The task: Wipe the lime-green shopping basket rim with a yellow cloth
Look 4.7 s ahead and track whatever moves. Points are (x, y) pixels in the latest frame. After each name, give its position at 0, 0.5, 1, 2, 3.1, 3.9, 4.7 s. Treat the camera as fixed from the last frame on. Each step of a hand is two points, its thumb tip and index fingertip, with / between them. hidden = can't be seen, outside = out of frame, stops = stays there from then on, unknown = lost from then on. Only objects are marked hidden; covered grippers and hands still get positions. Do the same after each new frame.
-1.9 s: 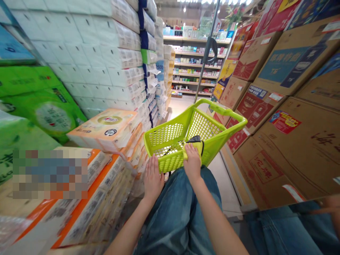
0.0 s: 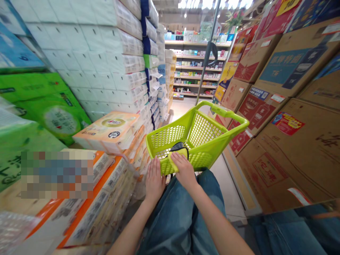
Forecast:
yellow and black cloth: (178, 153) (173, 156) (200, 147) (182, 152) (181, 152) (190, 149) (199, 146)
right hand: (180, 169)/(171, 155) (169, 170)/(164, 156) (195, 160)/(190, 145) (177, 168)/(172, 153) (181, 168)/(173, 154) (189, 164)/(181, 151) (196, 161)/(189, 147)

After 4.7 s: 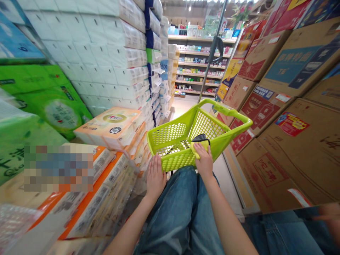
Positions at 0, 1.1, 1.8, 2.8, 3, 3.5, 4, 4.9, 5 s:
yellow and black cloth: (200, 145) (171, 154) (171, 154) (198, 146) (189, 148) (200, 145) (177, 151) (199, 145) (199, 145)
right hand: (197, 159)/(191, 145) (166, 170)/(159, 157) (165, 169)/(158, 156) (196, 161)/(188, 146) (184, 164)/(179, 149) (197, 159)/(191, 145) (177, 168)/(168, 154) (196, 158)/(190, 144) (192, 160)/(188, 145)

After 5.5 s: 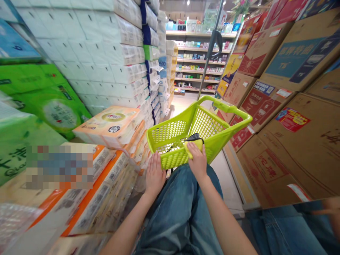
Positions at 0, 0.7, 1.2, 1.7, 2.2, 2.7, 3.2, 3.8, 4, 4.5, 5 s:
yellow and black cloth: (194, 144) (198, 142) (199, 141) (232, 128) (207, 136) (218, 132) (234, 125) (237, 125) (222, 131) (241, 124) (218, 132)
left hand: (162, 168)/(160, 153) (162, 168)/(160, 153) (190, 157)/(186, 140) (192, 157)/(194, 142) stops
right hand: (191, 158)/(184, 144) (195, 156)/(187, 143) (198, 154)/(191, 142) (228, 140)/(222, 129) (209, 152)/(199, 140) (213, 147)/(207, 133) (229, 140)/(224, 127) (232, 139)/(226, 127) (215, 146)/(211, 132) (236, 138)/(230, 126) (219, 146)/(209, 135)

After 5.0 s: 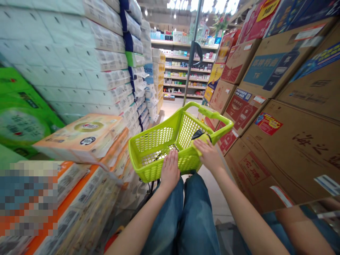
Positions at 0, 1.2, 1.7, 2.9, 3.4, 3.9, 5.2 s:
yellow and black cloth: (201, 139) (188, 146) (198, 140) (215, 135) (215, 133) (188, 145) (187, 145)
right hand: (203, 154)/(193, 143) (188, 163)/(178, 150) (195, 156)/(189, 142) (208, 150)/(203, 136) (215, 146)/(206, 135) (194, 159)/(182, 148) (191, 163)/(179, 150)

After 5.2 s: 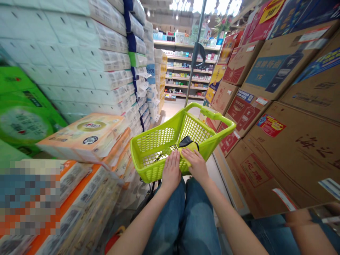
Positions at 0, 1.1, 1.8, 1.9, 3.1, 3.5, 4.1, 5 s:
yellow and black cloth: (189, 146) (209, 138) (205, 139) (189, 147) (202, 141) (212, 136) (215, 134) (200, 143)
right hand: (193, 164)/(181, 151) (204, 153)/(198, 140) (200, 156)/(194, 142) (190, 164)/(180, 151) (200, 158)/(193, 144) (211, 149)/(202, 138) (214, 148)/(205, 137) (196, 156)/(190, 145)

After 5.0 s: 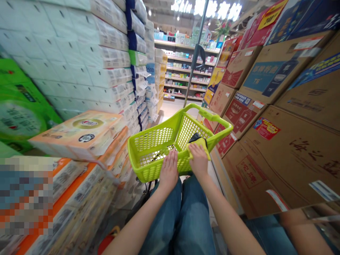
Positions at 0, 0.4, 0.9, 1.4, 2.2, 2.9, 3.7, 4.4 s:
yellow and black cloth: (198, 144) (215, 133) (190, 145) (186, 148) (196, 143) (198, 142) (211, 138) (204, 140)
right hand: (194, 157)/(188, 145) (212, 147)/(206, 137) (196, 160)/(186, 148) (184, 165)/(176, 152) (199, 156)/(189, 146) (201, 157)/(191, 145) (204, 151)/(198, 139) (199, 156)/(194, 142)

